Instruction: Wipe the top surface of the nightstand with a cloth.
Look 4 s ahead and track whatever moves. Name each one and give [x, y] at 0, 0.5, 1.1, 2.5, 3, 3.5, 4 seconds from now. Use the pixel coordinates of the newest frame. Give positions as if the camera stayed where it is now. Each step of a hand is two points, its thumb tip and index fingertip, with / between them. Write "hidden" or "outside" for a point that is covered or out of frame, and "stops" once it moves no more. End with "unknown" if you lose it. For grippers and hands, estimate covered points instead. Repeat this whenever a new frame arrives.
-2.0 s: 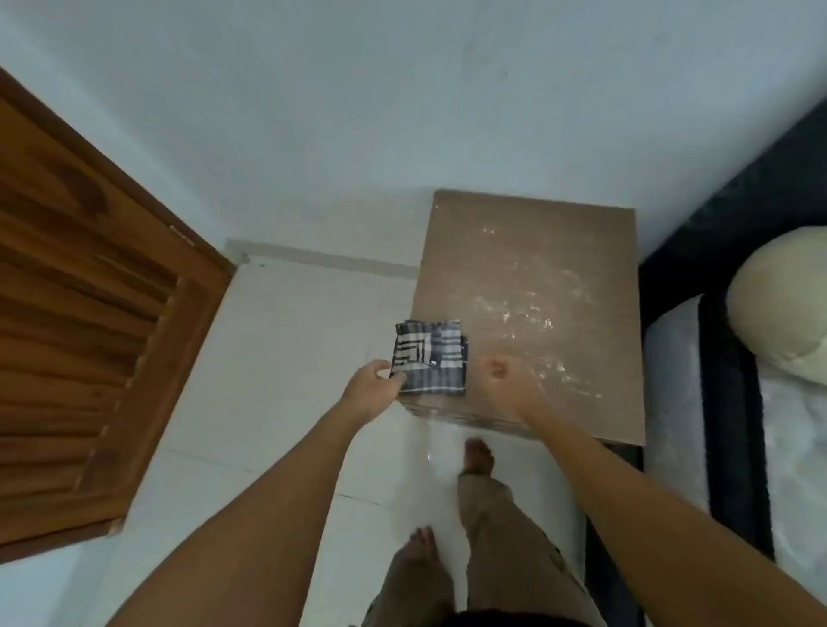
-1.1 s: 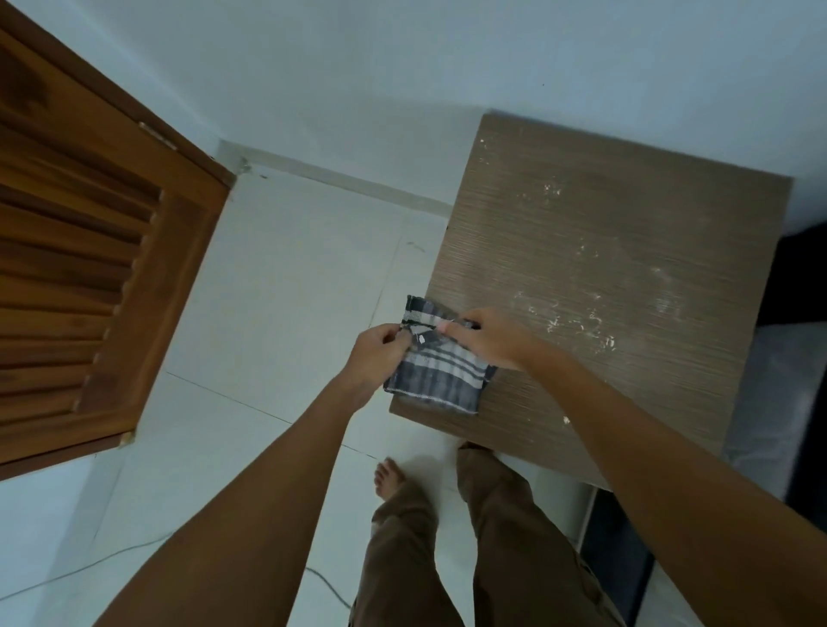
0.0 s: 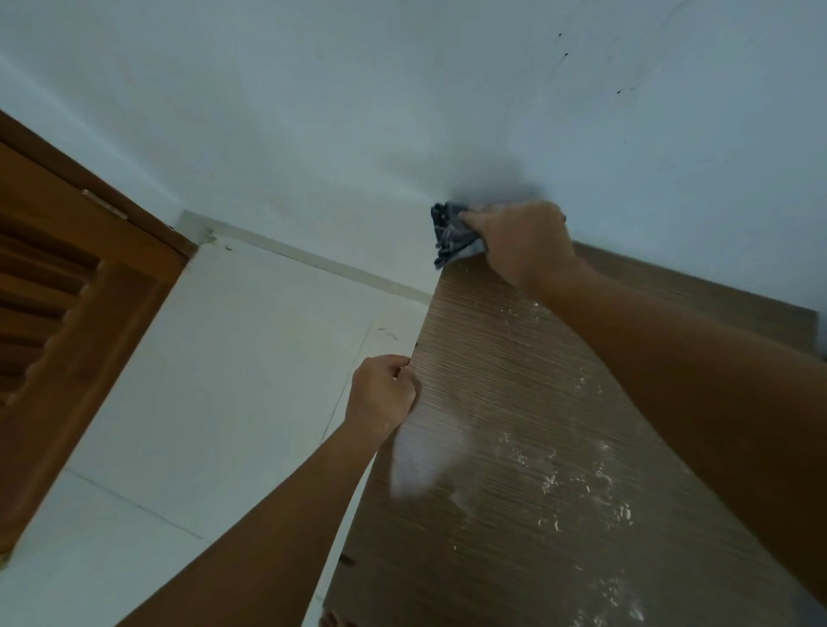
gray plaid cloth: [463, 230] [483, 243] [471, 372] [555, 231] [562, 258] [553, 298] [544, 440]
left hand: [407, 364]/[415, 368] [409, 367]/[416, 366] [414, 371]/[420, 372] [489, 389]/[462, 302] [489, 387]/[464, 301] [480, 379]/[466, 302] [484, 381]/[466, 301]
right hand: [472, 231]/[466, 207] [460, 269]/[458, 238] [461, 416]/[440, 369] [568, 238]/[561, 207] [535, 287]/[533, 238] [534, 331]/[517, 288] [523, 481]/[505, 423]

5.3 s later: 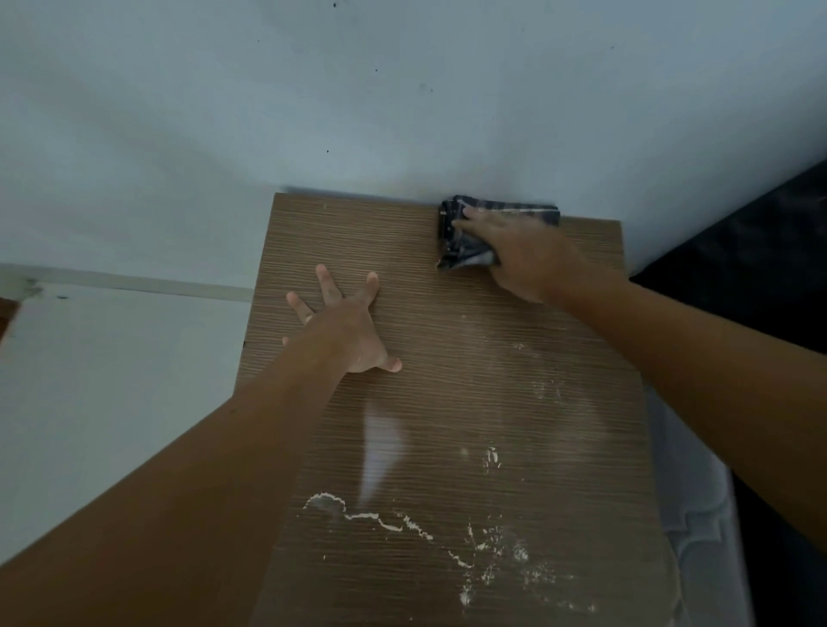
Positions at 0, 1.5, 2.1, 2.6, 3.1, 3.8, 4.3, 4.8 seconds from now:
gray plaid cloth: [492, 230] [473, 510] [724, 246] [577, 236] [578, 241] [563, 338] [525, 485] [708, 591]
left hand: [401, 364]/[373, 270] [419, 392]/[389, 296] [474, 401]/[445, 302] [488, 389]/[455, 294] [489, 389]/[457, 293] [484, 387]/[458, 292] [475, 396]/[454, 303] [466, 440]/[459, 338]
right hand: [479, 258]/[459, 217] [448, 549]/[435, 505] [722, 235]/[708, 246] [555, 269]/[539, 227] [546, 268]/[541, 221] [538, 375]/[520, 324] [498, 538]/[480, 466] [715, 605]/[649, 587]

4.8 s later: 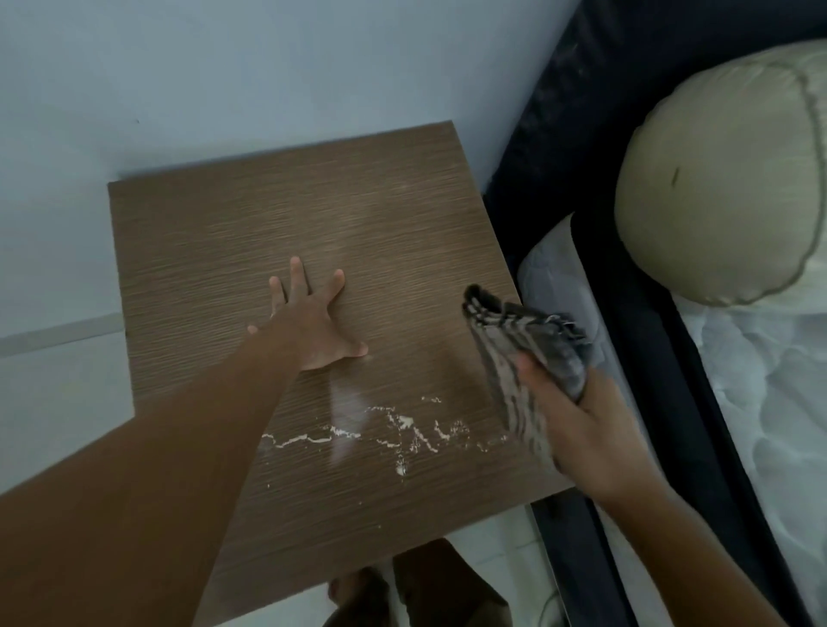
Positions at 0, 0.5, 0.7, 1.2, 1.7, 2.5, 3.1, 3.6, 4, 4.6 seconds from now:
gray plaid cloth: [527, 362] [560, 419] [531, 424] [367, 448] [406, 400] [258, 346] [291, 476] [251, 332] [192, 421] [252, 480]
left hand: [369, 349]/[338, 266] [343, 368]/[326, 289] [341, 367]/[325, 288] [326, 365]/[325, 290] [298, 379]/[297, 311] [202, 439]/[178, 381] [172, 445]/[150, 413] [154, 531]/[151, 526] [157, 531]/[159, 525] [161, 533]/[163, 537]
right hand: [520, 362]/[501, 384] [516, 416]/[548, 379] [476, 416]/[515, 379] [311, 460]/[346, 404] [395, 369]/[377, 395] [241, 402]/[216, 359] [300, 503]/[281, 500] [222, 383]/[205, 333] [196, 472]/[146, 444] [273, 469]/[256, 526]

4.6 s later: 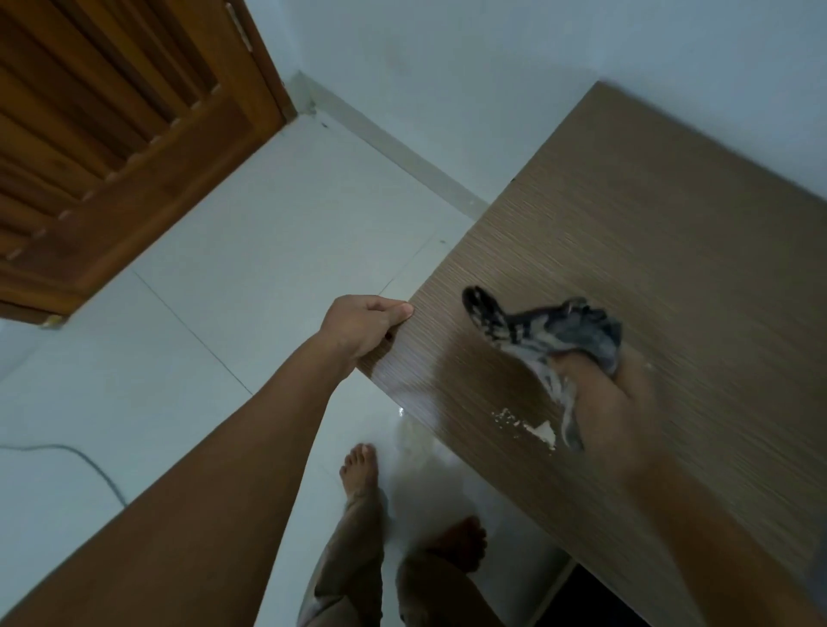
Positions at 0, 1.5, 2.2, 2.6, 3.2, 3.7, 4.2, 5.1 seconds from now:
gray plaid cloth: [549, 343] [713, 372] [598, 389] [473, 445] [582, 486] [454, 435] [456, 533] [626, 593]
left hand: [413, 310]/[413, 312] [482, 346]/[473, 283] [479, 353]/[485, 281] [472, 349]/[488, 282] [472, 350]/[487, 281] [472, 349]/[486, 282] [487, 385]/[486, 297] [506, 456]/[512, 363]
right hand: [551, 353]/[537, 371] [683, 376]/[738, 347] [552, 404]/[606, 357] [436, 468]/[445, 416] [561, 513]/[534, 539] [402, 447]/[418, 405] [471, 544]/[451, 545] outside/[609, 548]

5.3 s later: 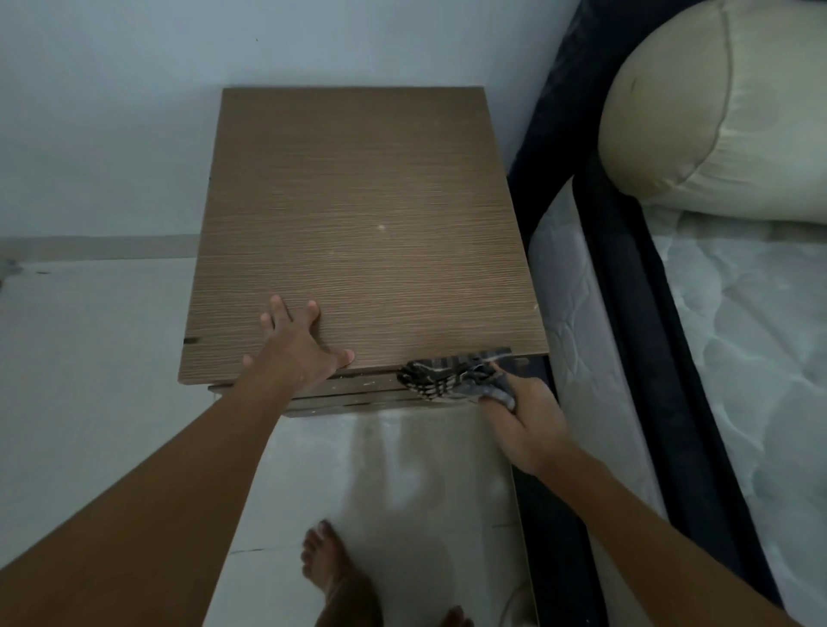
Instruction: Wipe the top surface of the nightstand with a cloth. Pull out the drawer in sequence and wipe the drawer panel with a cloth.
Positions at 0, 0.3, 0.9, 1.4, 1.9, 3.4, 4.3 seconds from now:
gray plaid cloth: [455, 378] [544, 314] [536, 377] [558, 426] [540, 434] [202, 416] [387, 480]
left hand: [352, 353]/[310, 297] [360, 359]/[314, 304] [362, 357]/[315, 303] [364, 354]/[318, 304] [364, 353]/[320, 312] [92, 396]/[143, 368] [229, 387]/[212, 381]
right hand: [480, 393]/[470, 405] [563, 333]/[558, 353] [555, 393]/[542, 389] [575, 436]/[556, 435] [543, 435]/[531, 442] [179, 450]/[181, 397] [375, 470]/[381, 454]

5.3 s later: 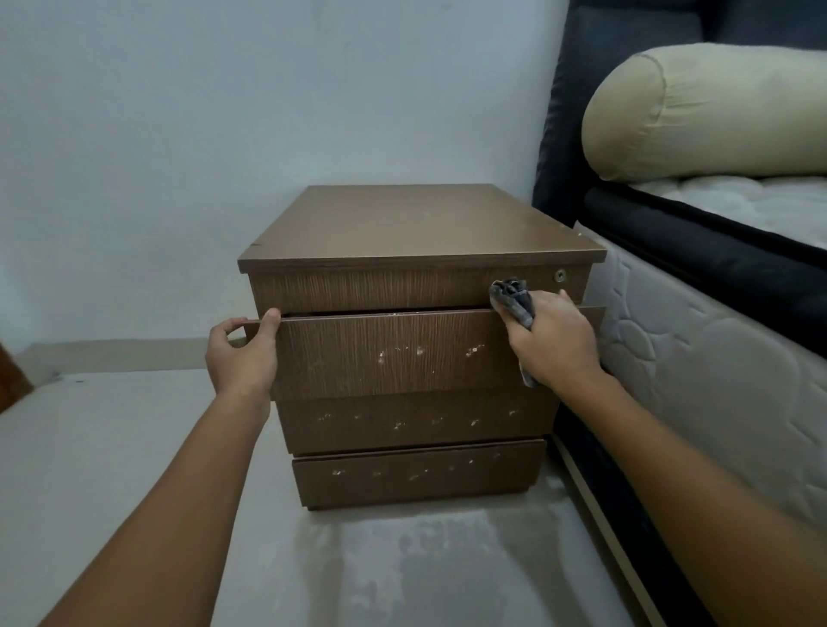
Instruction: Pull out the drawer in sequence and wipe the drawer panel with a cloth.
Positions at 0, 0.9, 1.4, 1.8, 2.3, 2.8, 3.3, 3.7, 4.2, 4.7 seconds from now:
gray plaid cloth: [516, 314] [250, 311] [228, 320] [310, 321] [531, 340] [581, 313] [540, 328] [434, 338] [314, 349] [241, 348]
brown wooden drawer: [424, 354] [435, 351] [438, 350] [435, 351] [424, 343] [416, 339] [429, 339] stops
left hand: [272, 305]/[253, 316] [243, 338]/[261, 334] [248, 355]/[259, 349] [247, 335]/[261, 340] [256, 331]/[255, 335] [260, 325]/[263, 330] [265, 330]/[264, 336] [261, 336]/[260, 342] [221, 333]/[271, 349] [216, 345]/[249, 331]
right hand: [504, 303]/[508, 319] [252, 312]/[268, 325] [203, 287]/[222, 319] [318, 273]/[306, 287] [539, 327]/[532, 330] [563, 317]/[584, 310] [493, 322]/[541, 296] [388, 342]/[435, 303] [269, 372]/[304, 315] [203, 373]/[220, 320]

